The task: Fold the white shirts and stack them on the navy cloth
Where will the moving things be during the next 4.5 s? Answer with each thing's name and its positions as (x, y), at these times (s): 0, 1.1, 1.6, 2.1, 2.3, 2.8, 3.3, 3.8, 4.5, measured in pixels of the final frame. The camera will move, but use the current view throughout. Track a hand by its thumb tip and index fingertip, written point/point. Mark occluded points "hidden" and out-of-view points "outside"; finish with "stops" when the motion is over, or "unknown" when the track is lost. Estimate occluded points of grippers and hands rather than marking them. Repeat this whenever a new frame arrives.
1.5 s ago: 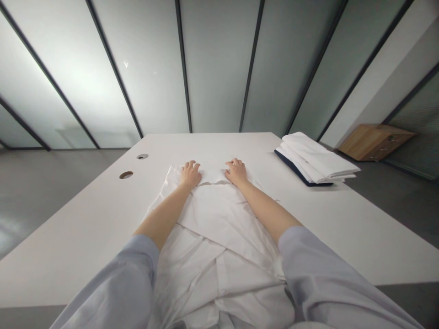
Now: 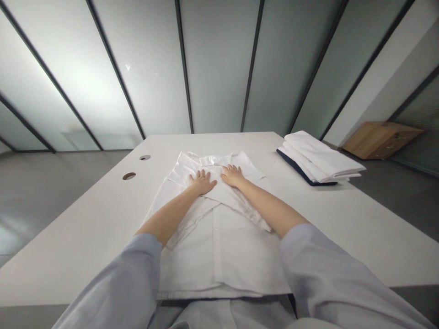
white shirt: (217, 208) (216, 184) (217, 180) (217, 179) (218, 178) (217, 175) (217, 175) (216, 174) (218, 168)
left hand: (216, 181)/(210, 173) (212, 183)/(207, 175) (209, 185)/(203, 178) (206, 187)/(202, 186) (211, 190)/(205, 186) (217, 195)/(215, 187) (222, 211)/(221, 186) (217, 191)/(214, 191) (192, 180)/(197, 175)
right hand: (221, 175)/(222, 169) (224, 181)/(226, 174) (230, 185)/(230, 181) (230, 189)/(232, 186) (227, 191)/(231, 185) (227, 193)/(227, 188) (224, 207)/(224, 190) (225, 201)/(224, 189) (256, 176)/(249, 171)

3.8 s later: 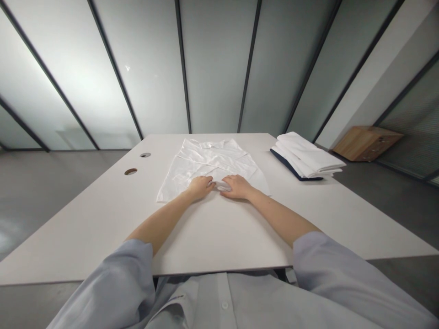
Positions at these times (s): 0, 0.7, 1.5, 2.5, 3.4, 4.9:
white shirt: (213, 169) (216, 163) (217, 172) (216, 183) (216, 188) (211, 183)
left hand: (214, 184)/(211, 185) (191, 175)/(195, 170) (182, 178)/(184, 178) (183, 176)/(182, 177) (184, 173)/(181, 174) (189, 168)/(184, 164)
right hand: (222, 194)/(221, 183) (250, 171)/(244, 167) (256, 179)/(249, 179) (252, 177)/(246, 179) (249, 172)/(247, 173) (228, 167)/(233, 163)

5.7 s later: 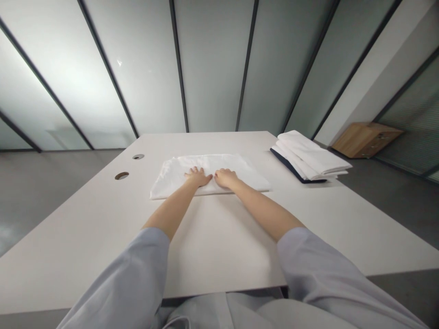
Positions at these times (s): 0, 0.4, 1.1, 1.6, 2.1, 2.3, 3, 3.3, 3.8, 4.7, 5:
white shirt: (210, 175) (210, 172) (211, 171) (210, 172) (208, 170) (201, 167) (218, 186) (217, 185) (218, 187) (215, 188) (215, 185)
left hand: (212, 175)/(202, 170) (212, 177)/(208, 174) (186, 180)/(180, 173) (188, 186)/(178, 176) (194, 184)/(190, 176) (198, 179)/(189, 175) (201, 173)/(195, 168) (195, 177)/(190, 174) (194, 174)/(186, 162) (193, 177)/(192, 172) (190, 171)/(189, 169)
right hand: (216, 176)/(215, 177) (216, 175)/(216, 174) (232, 177)/(236, 173) (240, 174)/(244, 168) (221, 182)/(218, 183) (225, 179)/(223, 182) (238, 174)/(240, 174) (238, 173)/(239, 174) (239, 173)/(239, 167) (239, 177)/(234, 170) (240, 168)/(236, 164)

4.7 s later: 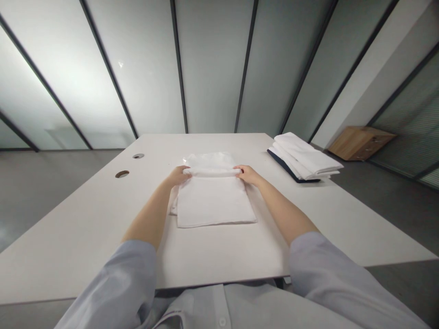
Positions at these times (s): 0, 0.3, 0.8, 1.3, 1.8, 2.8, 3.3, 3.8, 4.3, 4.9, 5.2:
white shirt: (213, 187) (214, 185) (217, 183) (213, 151) (211, 167) (212, 172) (212, 168) (210, 171) (209, 174) stops
left hand: (193, 177)/(191, 172) (189, 171)/(189, 169) (189, 162)/(186, 159) (188, 170)/(191, 165) (187, 184)/(191, 173) (187, 185)/(192, 174) (188, 178)/(189, 174) (186, 171)/(183, 172) (185, 173)/(182, 161) (194, 183)/(191, 168) (184, 177)/(181, 166)
right hand: (237, 177)/(232, 170) (238, 168)/(234, 165) (239, 154)/(239, 152) (240, 170)/(236, 161) (237, 182)/(231, 174) (234, 184)/(231, 177) (234, 178)/(232, 176) (234, 172)/(234, 172) (234, 172)/(232, 164) (232, 175)/(230, 173) (232, 176)/(234, 178)

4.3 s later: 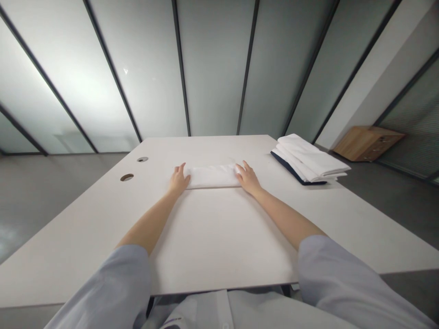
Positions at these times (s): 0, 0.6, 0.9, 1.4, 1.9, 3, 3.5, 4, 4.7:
white shirt: (213, 176) (214, 177) (215, 177) (217, 177) (215, 178) (266, 171) (299, 143) (307, 152) (315, 150)
left hand: (188, 176)/(185, 164) (197, 185)/(194, 171) (187, 180)/(184, 169) (187, 181)/(186, 170) (187, 180)/(186, 171) (188, 181)/(188, 176) stops
right hand: (237, 175)/(235, 166) (235, 177)/(234, 175) (235, 179)/(237, 180) (230, 173)/(233, 169) (224, 180)/(227, 179) (269, 165)/(274, 166) (309, 134)/(316, 136) (317, 148)/(325, 147) (260, 164)/(258, 161)

